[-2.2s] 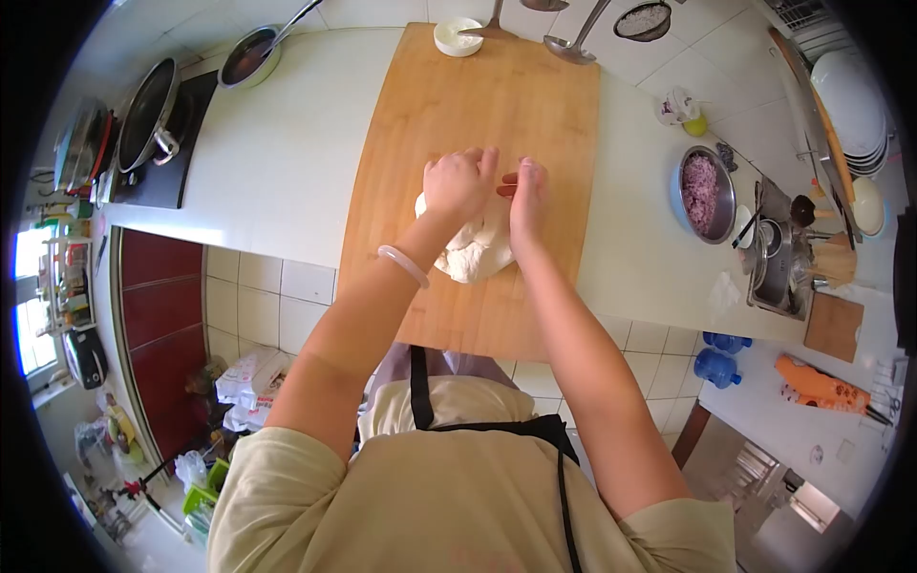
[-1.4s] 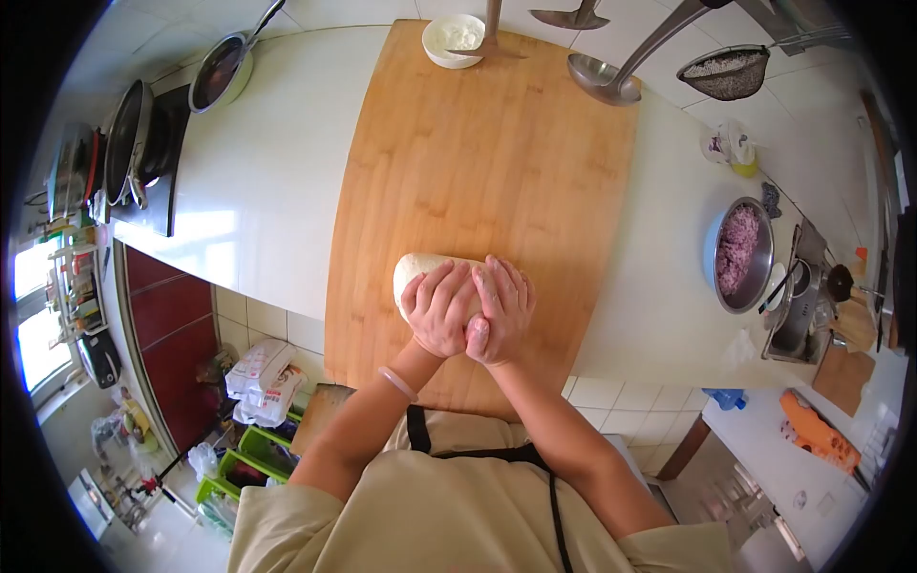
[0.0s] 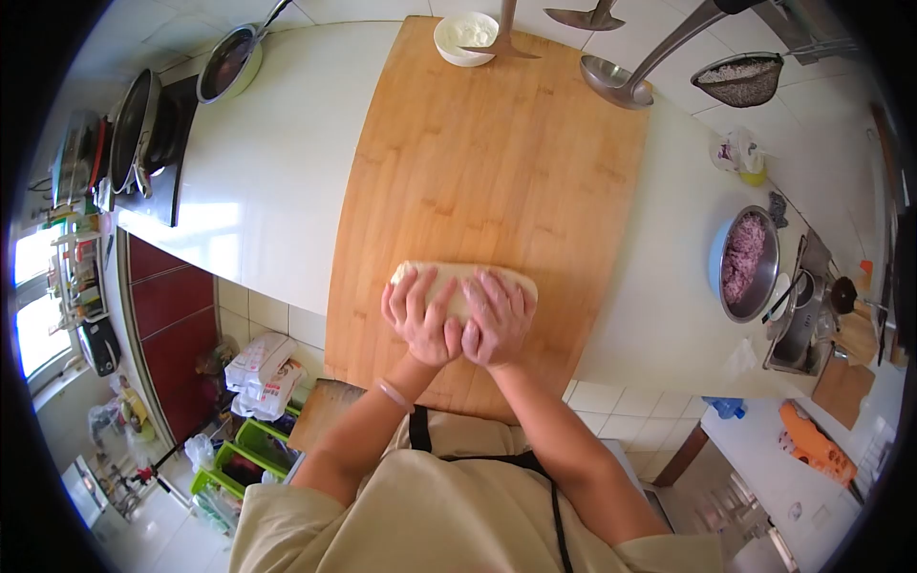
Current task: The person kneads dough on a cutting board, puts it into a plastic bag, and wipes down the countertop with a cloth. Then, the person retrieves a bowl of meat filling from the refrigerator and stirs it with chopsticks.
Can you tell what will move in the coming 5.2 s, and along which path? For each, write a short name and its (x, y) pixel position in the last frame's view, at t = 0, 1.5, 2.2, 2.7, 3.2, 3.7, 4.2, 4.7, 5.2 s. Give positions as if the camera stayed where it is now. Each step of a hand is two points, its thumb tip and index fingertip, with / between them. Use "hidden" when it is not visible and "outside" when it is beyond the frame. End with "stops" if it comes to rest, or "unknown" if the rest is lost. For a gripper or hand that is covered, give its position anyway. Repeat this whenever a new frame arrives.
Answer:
ball of white dough: (463, 291) (446, 269) (435, 249) (443, 328) (463, 330) (459, 334) (455, 344) (472, 350) (474, 336)
left hand: (455, 313)/(450, 278) (436, 276)/(433, 242) (341, 208)/(350, 189) (458, 309)/(447, 268) (463, 304)/(462, 265) (455, 300)/(456, 264) (457, 308)/(454, 272) (465, 311)/(465, 278) (446, 281)/(461, 257)
right hand: (473, 314)/(471, 280) (449, 278)/(457, 247) (424, 279)/(414, 233) (477, 305)/(477, 284) (512, 303)/(511, 284) (489, 315)/(493, 313) (523, 324)/(527, 329) (630, 441)/(632, 439) (784, 428)/(799, 422)

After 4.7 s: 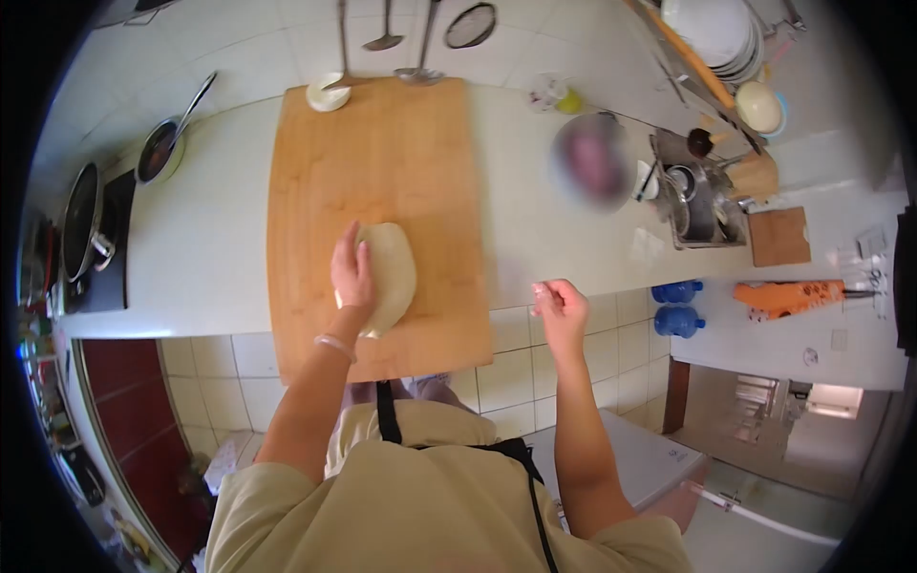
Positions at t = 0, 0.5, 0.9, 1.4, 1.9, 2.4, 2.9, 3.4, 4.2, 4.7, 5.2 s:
ball of white dough: (380, 278) (382, 280) (374, 285) (376, 252) (377, 297) (374, 269) (373, 243) (355, 301) (373, 262) (405, 315) (412, 259)
left hand: (363, 244)/(356, 223) (346, 236)/(353, 222) (372, 236)/(368, 224) (380, 198)/(368, 203) (389, 256)/(379, 255) (397, 275)/(391, 255) (395, 203)/(391, 199) (349, 303)/(332, 280) (354, 205)/(352, 201) (401, 338)/(390, 307) (403, 230)/(395, 216)
right hand: (537, 288)/(540, 288) (689, 234)/(698, 222) (381, 229)/(382, 218) (389, 194)/(385, 200) (396, 239)/(391, 243) (403, 269)/(395, 250) (406, 198)/(403, 201) (362, 314)/(364, 282) (397, 229)/(395, 222) (424, 339)/(420, 303) (429, 241)/(435, 230)

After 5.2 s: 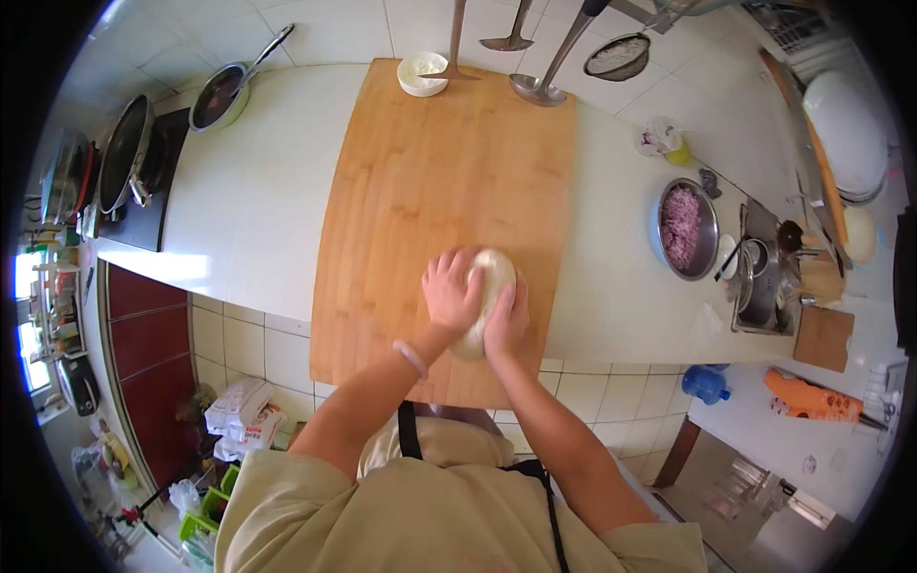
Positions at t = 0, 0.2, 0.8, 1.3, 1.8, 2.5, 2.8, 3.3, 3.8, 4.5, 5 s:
ball of white dough: (479, 301) (455, 295) (442, 305) (438, 282) (436, 344) (435, 288) (434, 333) (450, 292) (444, 324) (458, 290) (451, 323)
left hand: (478, 270)/(471, 248) (460, 249)/(462, 231) (426, 312)/(427, 292) (429, 230)/(428, 224) (419, 363)/(419, 335) (438, 244)/(435, 229) (436, 325)/(434, 298) (455, 281)/(447, 264) (447, 278)/(442, 252) (467, 274)/(464, 252) (438, 283)/(446, 264)
right hand: (503, 287)/(510, 270) (501, 279)/(503, 260) (442, 327)/(444, 301) (458, 246)/(460, 233) (430, 379)/(425, 359) (465, 262)/(463, 249) (447, 328)/(446, 304) (465, 280)/(465, 265) (463, 287)/(461, 273) (478, 272)/(480, 254) (469, 300)/(470, 282)

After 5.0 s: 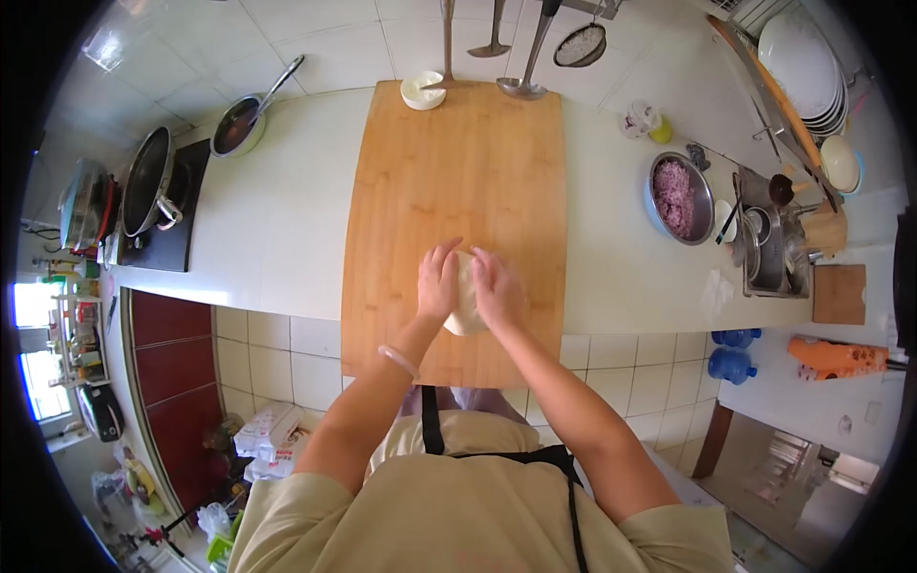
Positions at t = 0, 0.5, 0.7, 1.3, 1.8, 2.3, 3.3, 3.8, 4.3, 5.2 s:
ball of white dough: (466, 292) (477, 282) (480, 263) (474, 301) (482, 270) (469, 291) (468, 267) (469, 294) (459, 268) (471, 268)
left hand: (451, 257)/(456, 242) (473, 294)/(470, 271) (478, 250)/(474, 229) (463, 294)/(464, 270) (477, 256)/(475, 238) (477, 257)/(471, 240) (457, 200)/(468, 192) (464, 307)/(462, 280) (453, 205)/(461, 197) (495, 229)/(488, 217)
right hand: (479, 265)/(479, 253) (481, 299)/(495, 274) (483, 256)/(499, 239) (473, 311)/(479, 285) (486, 264)/(497, 244) (475, 262)/(480, 250) (502, 238)/(500, 228) (468, 317)/(470, 292) (489, 234)/(489, 224) (505, 228)/(500, 227)

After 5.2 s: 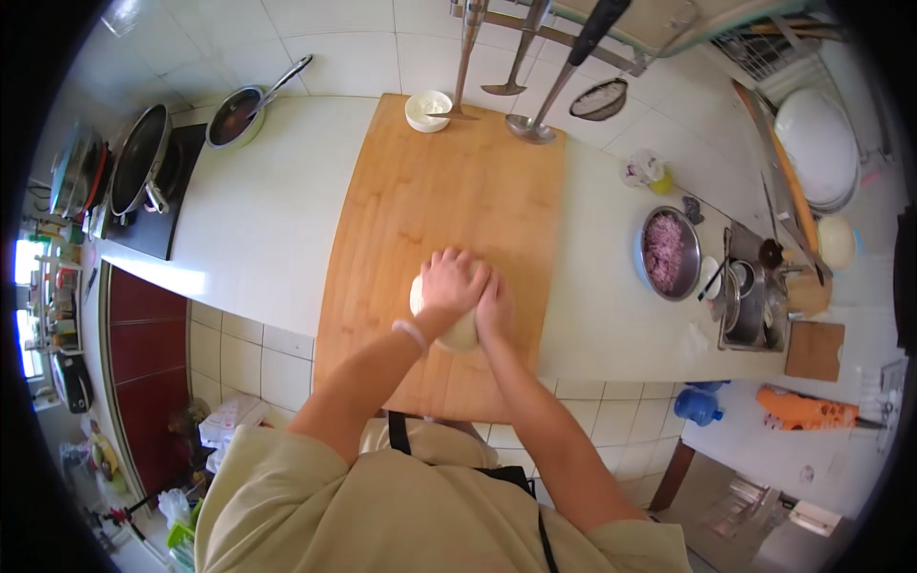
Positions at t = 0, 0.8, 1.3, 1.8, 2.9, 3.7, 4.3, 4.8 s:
ball of white dough: (451, 305) (443, 327) (433, 326) (437, 327) (441, 312) (430, 342) (424, 324) (427, 313)
left hand: (481, 271)/(475, 256) (440, 336)/(439, 308) (415, 262)/(426, 246) (429, 321)/(430, 298) (449, 281)/(445, 261) (421, 339)/(425, 312) (425, 288)/(424, 268) (426, 304)/(422, 281)
right hand: (490, 270)/(485, 265) (446, 350)/(451, 323) (462, 305)/(465, 283) (437, 342)/(440, 316) (459, 289)/(455, 272) (432, 360)/(435, 328) (442, 297)/(441, 280) (430, 311)/(430, 292)

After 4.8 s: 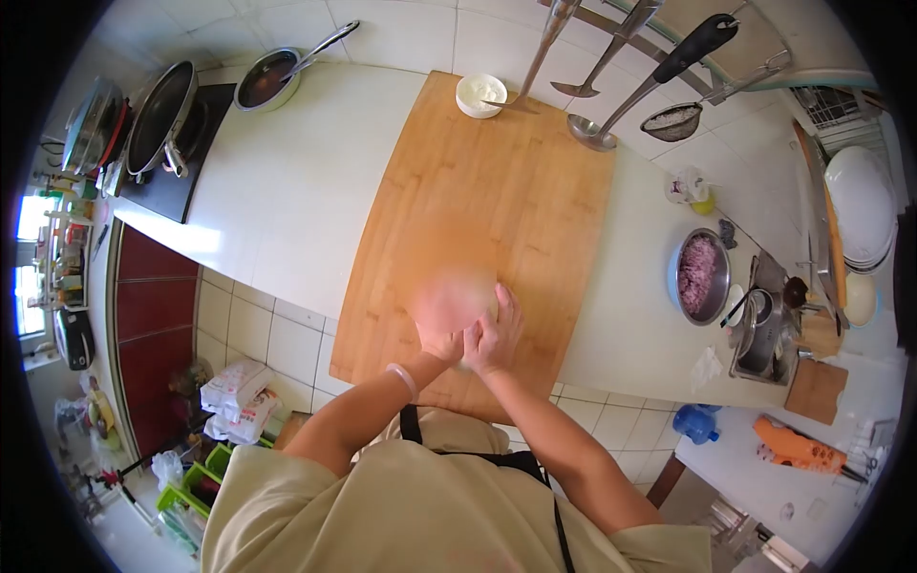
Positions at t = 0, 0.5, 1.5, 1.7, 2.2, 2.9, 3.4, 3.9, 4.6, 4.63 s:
ball of white dough: (466, 315) (458, 338) (461, 335) (477, 332) (480, 305) (478, 323) (465, 349) (470, 324) (460, 364) (461, 367)
left hand: (465, 306)/(463, 281) (456, 309)/(451, 283) (464, 324)/(463, 296) (474, 344)/(473, 316) (494, 248)/(494, 231) (475, 322)/(478, 297) (470, 317)/(473, 292) (470, 322)/(472, 295) (452, 371)/(454, 340) (454, 377)/(456, 346)
right hand: (469, 314)/(472, 294) (470, 319)/(470, 301) (476, 325)/(478, 305) (482, 344)/(484, 319) (522, 278)/(511, 270) (482, 338)/(490, 314) (474, 333)/(476, 312) (475, 329)/(475, 307) (456, 379)/(463, 354) (457, 385)/(464, 359)

